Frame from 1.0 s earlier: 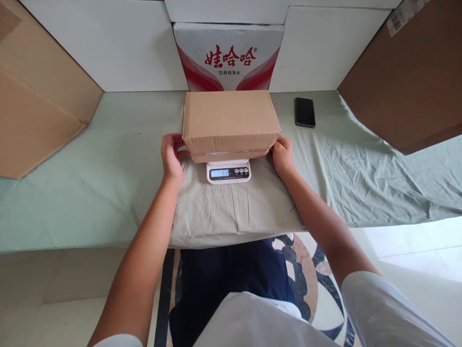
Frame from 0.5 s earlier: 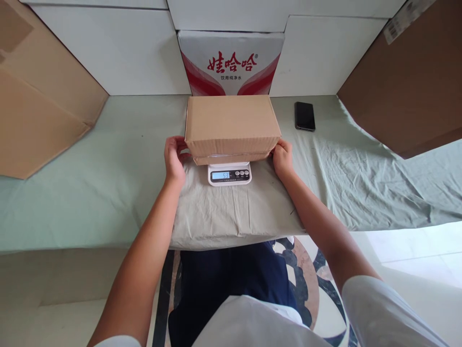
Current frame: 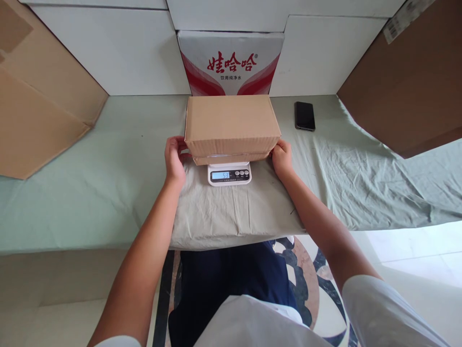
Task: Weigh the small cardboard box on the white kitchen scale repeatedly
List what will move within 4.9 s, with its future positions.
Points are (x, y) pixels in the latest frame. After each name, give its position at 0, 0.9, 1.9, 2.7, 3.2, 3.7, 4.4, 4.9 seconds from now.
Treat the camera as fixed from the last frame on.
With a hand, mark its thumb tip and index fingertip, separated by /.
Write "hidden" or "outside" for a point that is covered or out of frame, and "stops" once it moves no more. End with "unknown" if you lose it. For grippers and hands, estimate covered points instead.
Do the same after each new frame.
small brown cardboard box: (232, 127) (232, 127) (232, 128) (232, 104) (225, 101) stops
left hand: (171, 136)/(182, 143) (173, 137)/(183, 146) (184, 138)/(182, 152) (197, 147)/(193, 136) unknown
right hand: (269, 147)/(272, 152) (269, 146)/(271, 151) (269, 147)/(272, 152) (263, 136)/(267, 120) (242, 117)/(250, 108) (261, 110)/(262, 105) (259, 128)/(259, 134) (258, 126)/(258, 133)

